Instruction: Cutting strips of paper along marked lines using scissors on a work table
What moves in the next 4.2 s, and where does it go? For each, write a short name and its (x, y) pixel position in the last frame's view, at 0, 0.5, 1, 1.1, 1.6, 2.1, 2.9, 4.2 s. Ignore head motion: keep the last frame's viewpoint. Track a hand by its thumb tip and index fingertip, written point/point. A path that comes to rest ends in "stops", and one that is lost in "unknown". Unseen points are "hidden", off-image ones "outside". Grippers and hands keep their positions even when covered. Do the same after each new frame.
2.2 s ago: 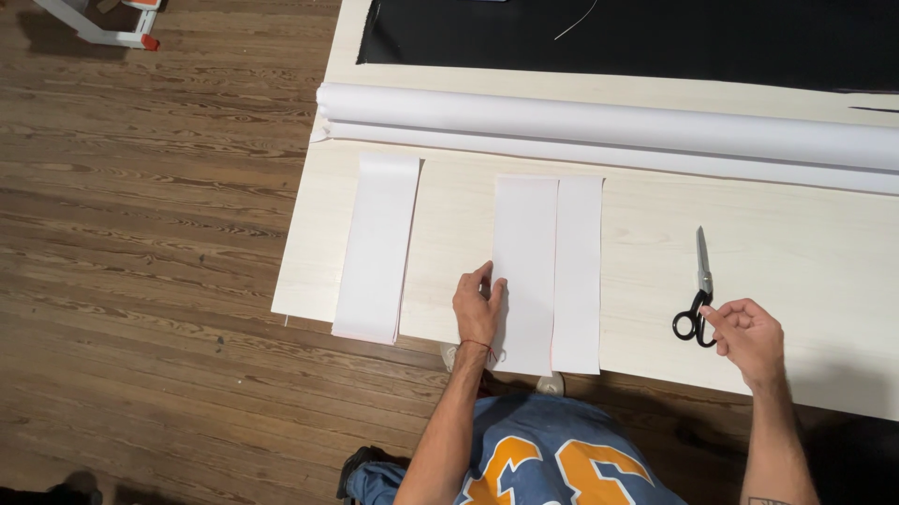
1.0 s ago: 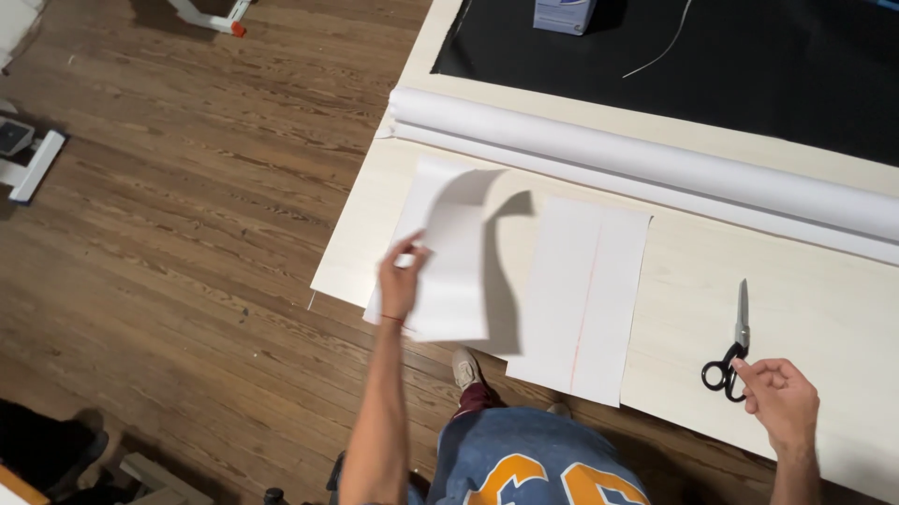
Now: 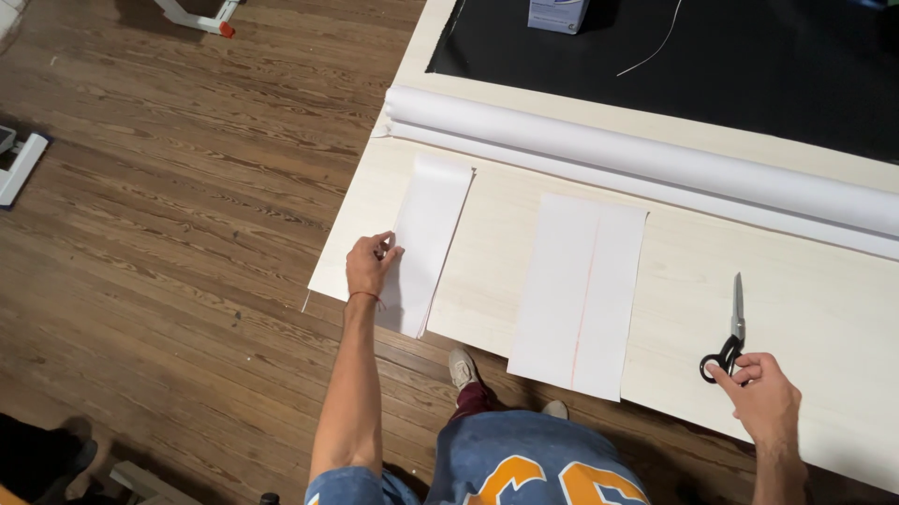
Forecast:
stack of white paper strips: (426, 248) (392, 235) (350, 223) (348, 225) (352, 172) (435, 141) (419, 137) (367, 195)
left hand: (400, 249)/(392, 234) (433, 251)/(402, 227) (429, 244)/(415, 225) (427, 240)/(416, 216) (428, 181)/(430, 164) (464, 126)/(469, 97) (453, 115)/(469, 91) (397, 145)/(399, 134)
right hand: (711, 365)/(735, 367) (490, 280)/(504, 252) (456, 240)/(481, 219) (459, 227)/(482, 214) (465, 176)/(478, 154) (542, 140)/(536, 123) (516, 120)/(507, 159) (504, 221)/(524, 216)

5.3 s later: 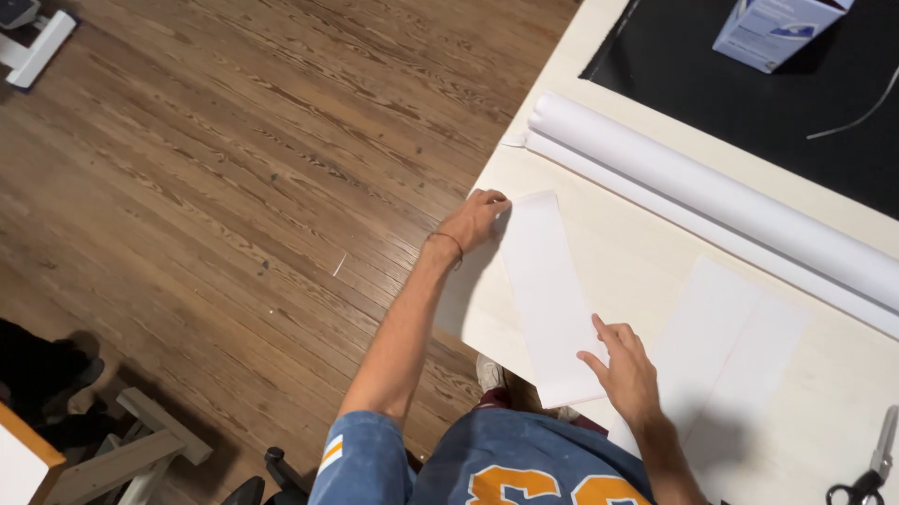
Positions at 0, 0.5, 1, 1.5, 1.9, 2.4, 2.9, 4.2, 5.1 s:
stack of white paper strips: (551, 297) (550, 300) (545, 296) (546, 299) (544, 301) (546, 289) (543, 284) (524, 272) (527, 268)
left hand: (492, 232)/(510, 205) (517, 217)/(558, 220) (494, 208)/(546, 206) (505, 203)/(548, 207) (514, 218)/(558, 202) (547, 402)/(531, 367) (562, 405)/(537, 367) (512, 363)/(489, 327) (530, 380)/(535, 361)
right hand: (582, 356)/(594, 318) (575, 404)/(586, 349) (582, 399)/(591, 353) (564, 405)/(592, 352) (576, 409)/(596, 347) (617, 365)/(610, 346) (610, 369)/(602, 352) (565, 372)/(562, 352) (623, 347)/(647, 312)

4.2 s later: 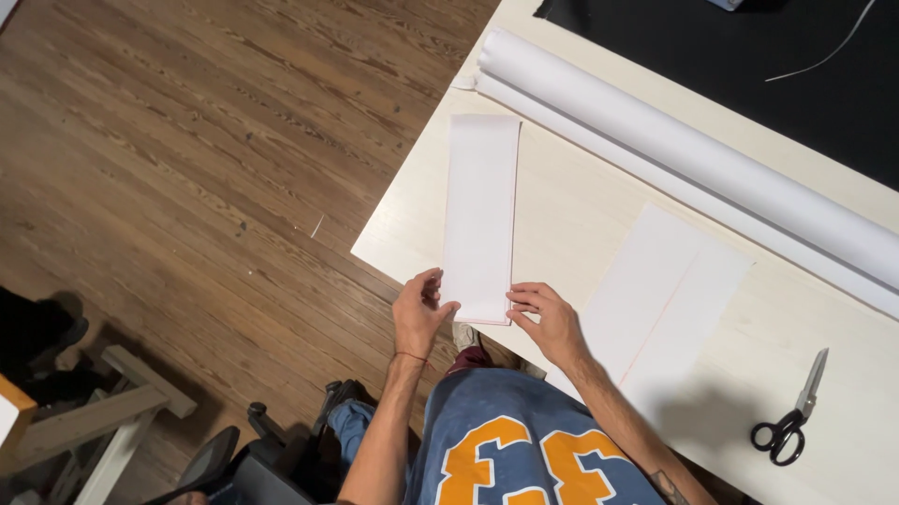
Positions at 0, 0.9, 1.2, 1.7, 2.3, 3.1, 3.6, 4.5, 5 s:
stack of white paper strips: (480, 220) (479, 215) (471, 208) stops
white paper strip: hidden hidden hidden (516, 246) (635, 313) stops
left hand: (459, 307)/(439, 272) (473, 321)/(478, 304) (429, 297)/(428, 298) (512, 345)/(522, 337) (592, 413)/(600, 404) (587, 410)/(598, 405) (588, 410)/(599, 404) (587, 409)/(595, 403) (601, 413)/(598, 403)
right hand: (509, 315)/(507, 296) (568, 292)/(595, 258) (552, 291)/(580, 257) (604, 297)/(566, 285) (667, 310)/(686, 287) (679, 314)/(699, 290) (680, 314)/(701, 288) (677, 313)/(699, 289) (746, 342)/(761, 332)

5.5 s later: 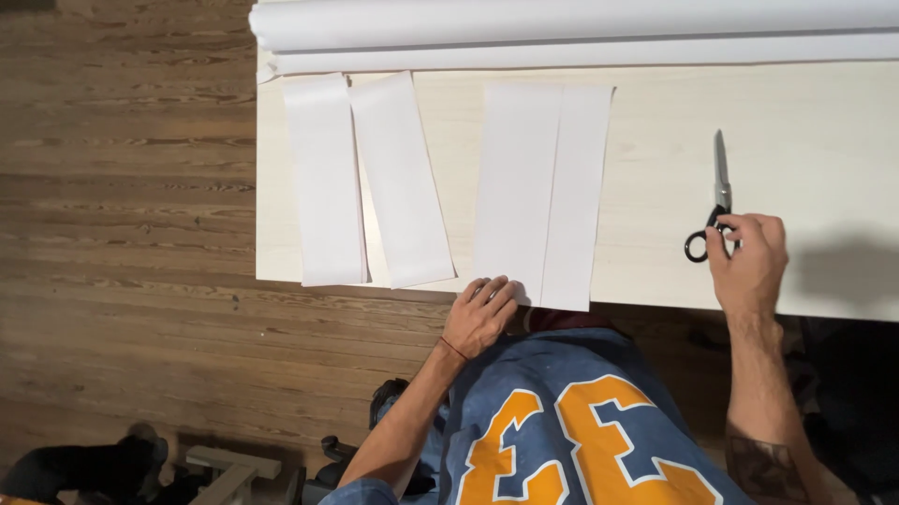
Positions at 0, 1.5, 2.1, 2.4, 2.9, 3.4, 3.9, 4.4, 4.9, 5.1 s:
black-handled scissors: (722, 206) (562, 385) (555, 378) (552, 374) (546, 358) (540, 345) (541, 345) (541, 344) (540, 339) (541, 336)
left hand: (510, 304)/(512, 301) (479, 300)/(489, 295) (477, 301)/(489, 295) (475, 300)/(490, 294) (486, 306)/(492, 300) (532, 306)/(531, 304) (532, 310)/(530, 306) stops
right hand: (713, 231)/(719, 219) (569, 411)/(553, 424) (558, 399)/(542, 409) (554, 396)/(539, 407) (539, 378)/(531, 387) (525, 370)/(526, 375) (522, 370)/(525, 376) (522, 368)/(526, 377) (521, 361)/(524, 370) (521, 359)/(525, 367)

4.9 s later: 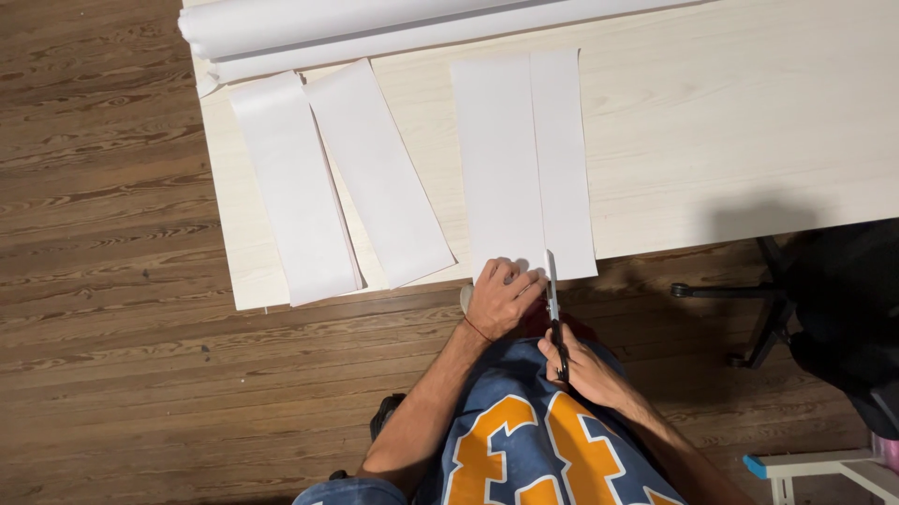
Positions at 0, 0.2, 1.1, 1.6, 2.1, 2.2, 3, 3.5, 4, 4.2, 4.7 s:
black-handled scissors: (553, 313) (554, 309) (555, 309) (552, 305) (551, 299) (551, 295) (552, 281) (553, 268) (550, 252) (549, 247) (548, 241)
left hand: (545, 286)/(541, 285) (544, 286)/(541, 284) (507, 246)/(506, 157) stops
right hand: (541, 338)/(543, 348) (540, 336)/(544, 345) (539, 337)/(546, 347) (537, 333)/(540, 343) (536, 323)/(538, 334) (537, 320)/(538, 331) (535, 304)/(538, 317) (533, 286)/(538, 304) (532, 271)/(539, 290) (530, 268)/(539, 287) (530, 257)/(537, 277)

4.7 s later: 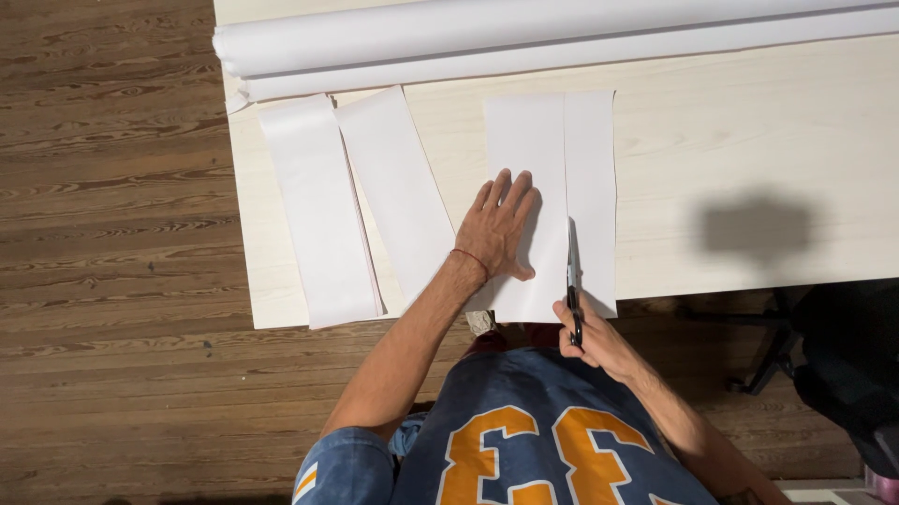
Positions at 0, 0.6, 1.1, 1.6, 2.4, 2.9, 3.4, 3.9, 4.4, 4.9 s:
black-handled scissors: (573, 281) (570, 263) (570, 252) (571, 244) (569, 226) (569, 214) (568, 203) (566, 188) (567, 173) (568, 156)
wide white paper sheet with red line: (586, 203) (586, 203) (587, 202) (588, 204) (588, 206) (590, 207) (590, 206) (590, 195) (591, 180) (591, 168)
right hand: (555, 297)/(559, 314) (553, 279)/(556, 298) (551, 268)/(556, 288) (551, 257)/(556, 273) (548, 240)/(554, 257) (547, 222)/(551, 242) (545, 208)/(549, 228) (544, 193)/(549, 214) (544, 178)/(551, 201) (546, 163)/(552, 187)

